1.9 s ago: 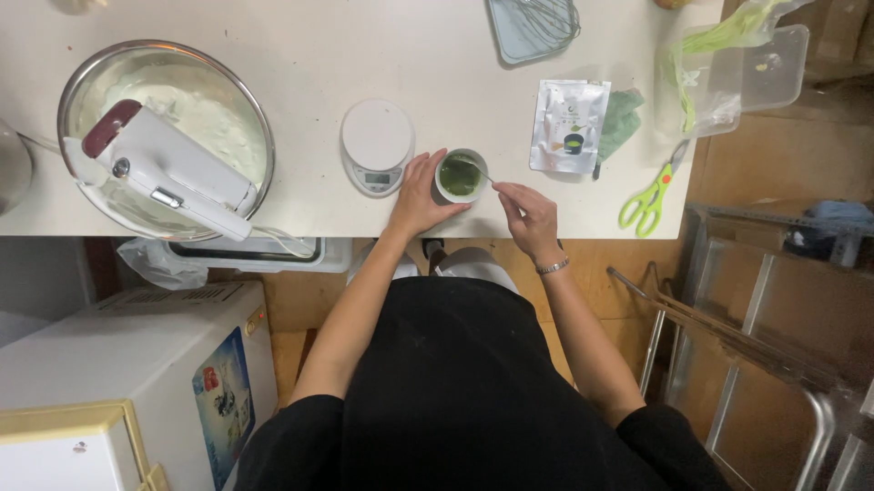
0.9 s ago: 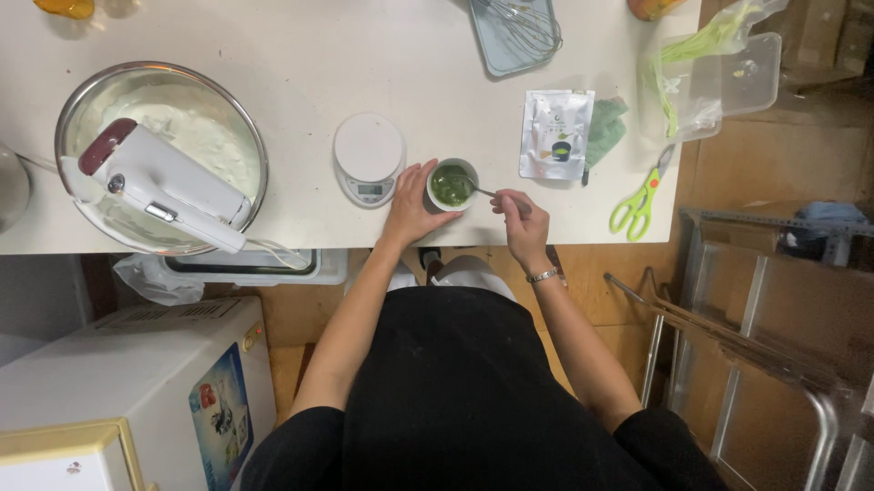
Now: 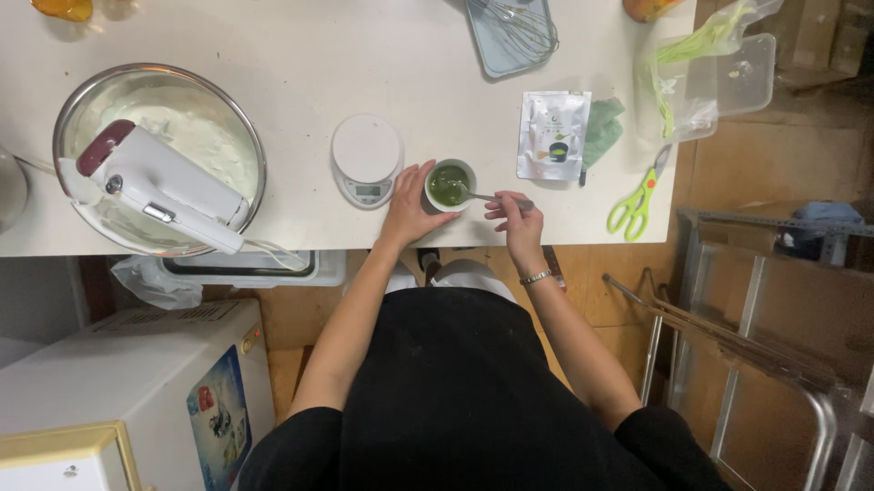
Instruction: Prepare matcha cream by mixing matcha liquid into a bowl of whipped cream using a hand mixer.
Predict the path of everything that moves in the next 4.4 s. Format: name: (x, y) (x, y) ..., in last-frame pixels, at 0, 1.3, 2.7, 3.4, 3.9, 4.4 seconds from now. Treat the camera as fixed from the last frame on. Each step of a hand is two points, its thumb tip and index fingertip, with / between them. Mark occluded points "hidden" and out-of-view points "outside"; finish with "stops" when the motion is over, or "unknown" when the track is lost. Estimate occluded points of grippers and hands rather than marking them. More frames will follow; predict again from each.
right hand: (507, 195)/(496, 193) (494, 211)/(488, 198) (508, 198)/(495, 197) stops

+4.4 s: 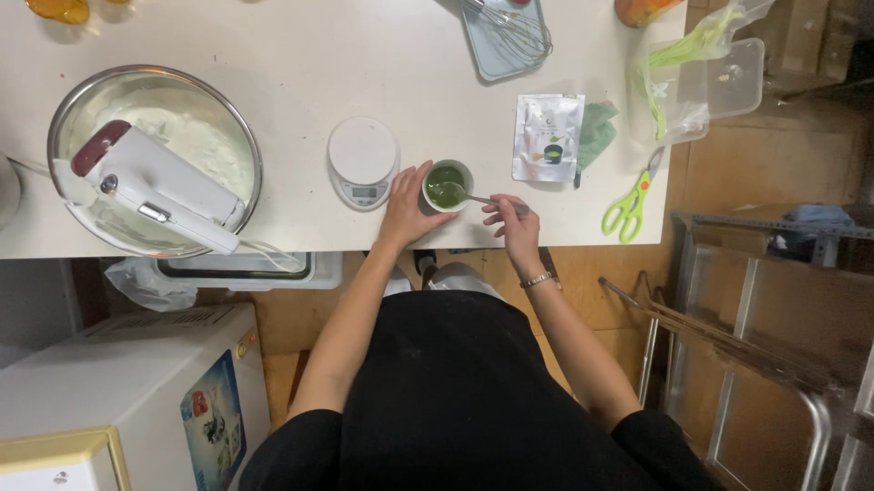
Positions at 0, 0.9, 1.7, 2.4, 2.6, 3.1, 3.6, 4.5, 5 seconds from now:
metal spoon: (483, 200) (482, 202) (482, 201) (480, 188) (481, 193) (484, 189) (477, 169) (479, 160) (480, 162)
white paper cup of matcha: (445, 187) (446, 186) (447, 185) (446, 184) (445, 183) (446, 176) (440, 152) stops
left hand: (455, 217)/(429, 162) (454, 216)/(429, 161) (454, 215)/(429, 160) (453, 213)/(426, 158) (454, 214)/(427, 158) (455, 207)/(424, 152) (450, 185)/(398, 126) outside outside
right hand: (504, 199)/(492, 197) (502, 202)/(491, 200) (502, 201)/(491, 198) (494, 201)/(487, 192) (499, 198)/(492, 192) (505, 190)/(496, 186) (502, 165)/(490, 164) (491, 156)/(482, 158) (494, 156)/(486, 160)

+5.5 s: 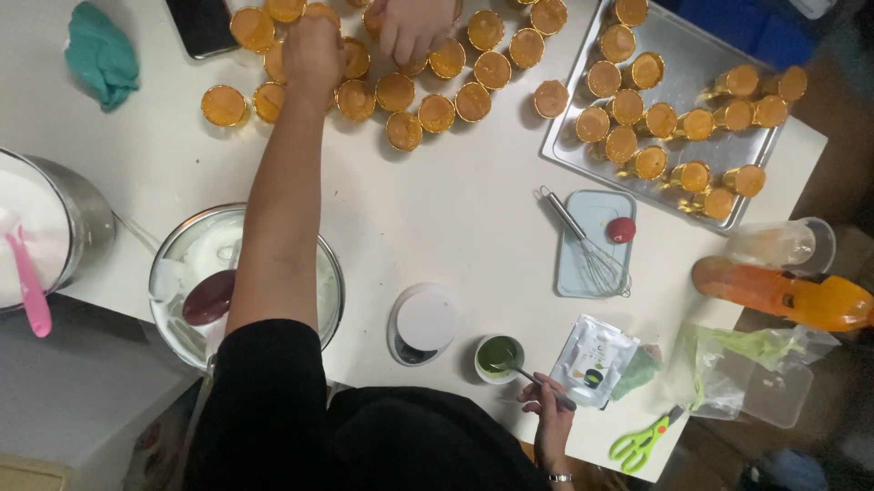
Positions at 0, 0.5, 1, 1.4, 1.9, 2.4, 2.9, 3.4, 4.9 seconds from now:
metal spoon: (530, 378) (530, 380) (533, 375) (535, 373) (536, 374) (540, 375) (534, 366) (552, 390) (523, 420)
left hand: (342, 54)/(338, 46) (336, 41)/(335, 38) (325, 66)/(316, 52) (382, 75)/(366, 76) (394, 54)/(383, 54) (395, 57)/(389, 56) (538, 313)/(540, 295) (493, 403)/(482, 353) (502, 393)/(492, 340)
right hand: (546, 384)/(535, 375) (546, 387)/(536, 379) (550, 381)/(537, 373) (551, 380)/(539, 371) (552, 378)/(539, 369) (561, 381)/(544, 371) (550, 377)/(541, 372) (565, 413)/(563, 399) (527, 435)/(518, 426)

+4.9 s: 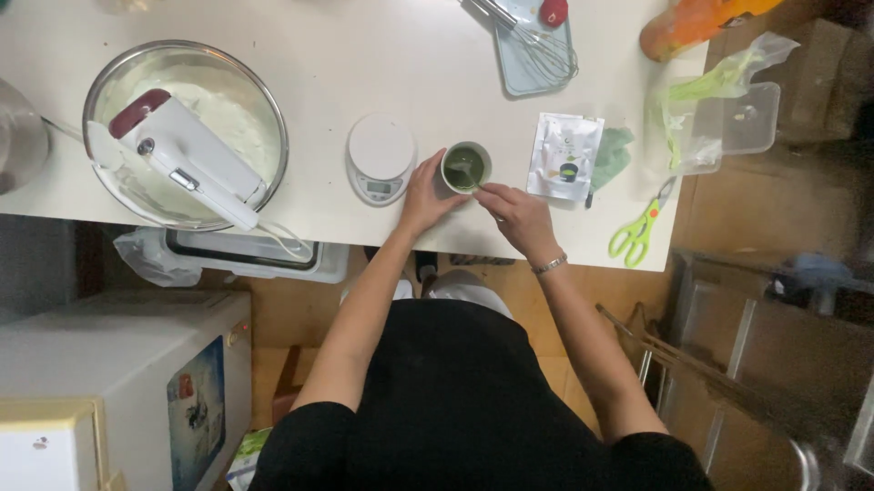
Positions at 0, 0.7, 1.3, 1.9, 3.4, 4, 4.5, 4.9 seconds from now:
metal spoon: (481, 190) (498, 175) (506, 178) (498, 185) (528, 179) (511, 162) (506, 163) (503, 160)
right hand: (489, 206)/(477, 195) (506, 191)/(501, 183) (530, 181)/(517, 177) (512, 192)/(506, 184) (555, 175)/(546, 175) (518, 154)/(517, 155) (510, 157)/(509, 157) (507, 150)/(509, 151)

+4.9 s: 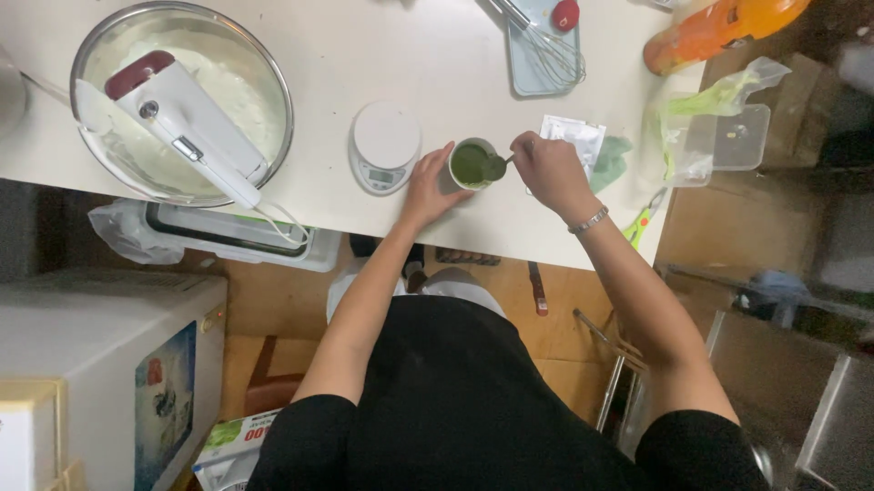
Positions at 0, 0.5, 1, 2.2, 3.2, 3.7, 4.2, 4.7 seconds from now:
metal spoon: (512, 158) (509, 151) (505, 145) (495, 156) (517, 173) (497, 185) (514, 170) (508, 191)
right hand: (517, 149)/(518, 150) (516, 151)/(511, 148) (511, 153)/(509, 150) (506, 168)/(496, 163) (539, 181)/(529, 174) (507, 202)/(499, 191) (528, 188)/(521, 174) (530, 190)/(518, 188)

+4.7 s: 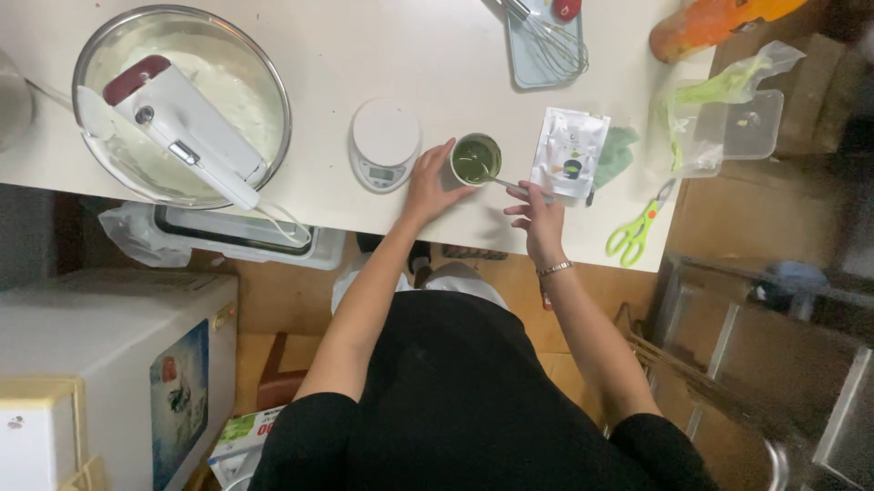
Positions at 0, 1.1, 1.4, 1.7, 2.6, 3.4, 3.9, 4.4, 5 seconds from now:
metal spoon: (511, 185) (512, 173) (511, 181) (519, 171) (507, 169) (501, 172) (504, 150) (503, 150) (500, 145)
right hand: (532, 185)/(520, 182) (527, 183)/(520, 175) (534, 181)/(523, 179) (541, 178)/(532, 171) (513, 186)/(509, 176) (512, 185)/(506, 176) (512, 159)/(506, 151) stops

